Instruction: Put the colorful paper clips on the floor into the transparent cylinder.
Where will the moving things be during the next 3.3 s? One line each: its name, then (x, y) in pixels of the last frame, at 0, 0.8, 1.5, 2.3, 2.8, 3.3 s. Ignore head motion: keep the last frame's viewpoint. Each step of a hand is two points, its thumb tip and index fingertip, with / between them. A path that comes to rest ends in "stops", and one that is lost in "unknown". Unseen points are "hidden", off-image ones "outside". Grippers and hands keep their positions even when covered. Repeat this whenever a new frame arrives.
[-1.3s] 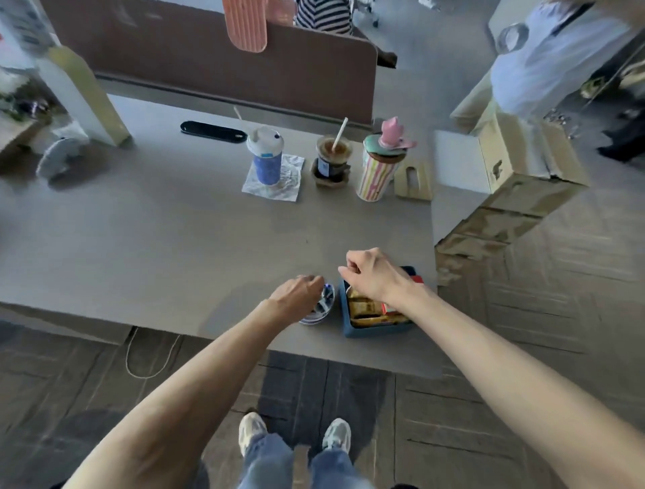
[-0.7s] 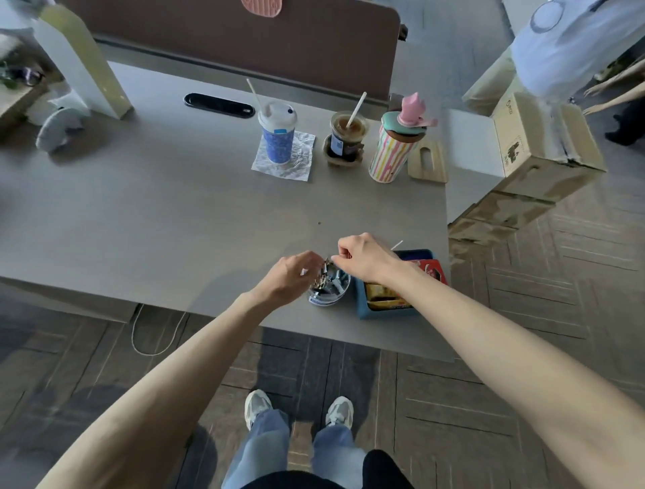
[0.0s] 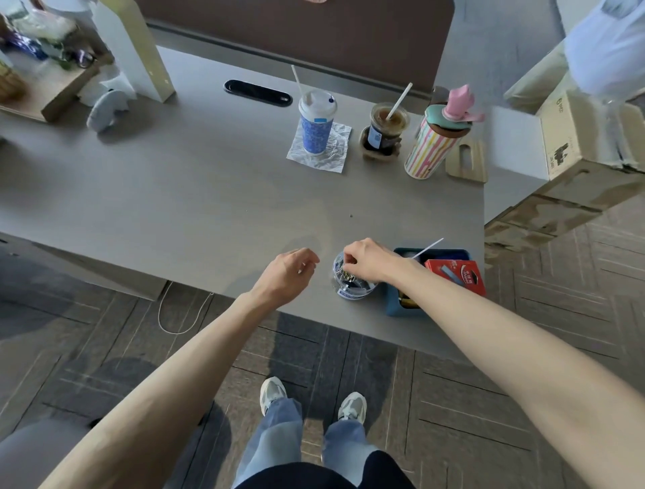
small paper clip: hidden hidden hidden (323, 385) (356, 414) (362, 272)
left hand: (309, 263)/(315, 261) (322, 294)/(327, 290) (295, 407)/(295, 403) (293, 398)/(294, 396) (323, 419)/(323, 413) (306, 314)/(311, 309)
right hand: (348, 265)/(353, 267) (394, 286)/(387, 284) (341, 394)/(340, 391) (325, 387)/(325, 387) (359, 418)/(357, 419) (372, 277)/(366, 275)

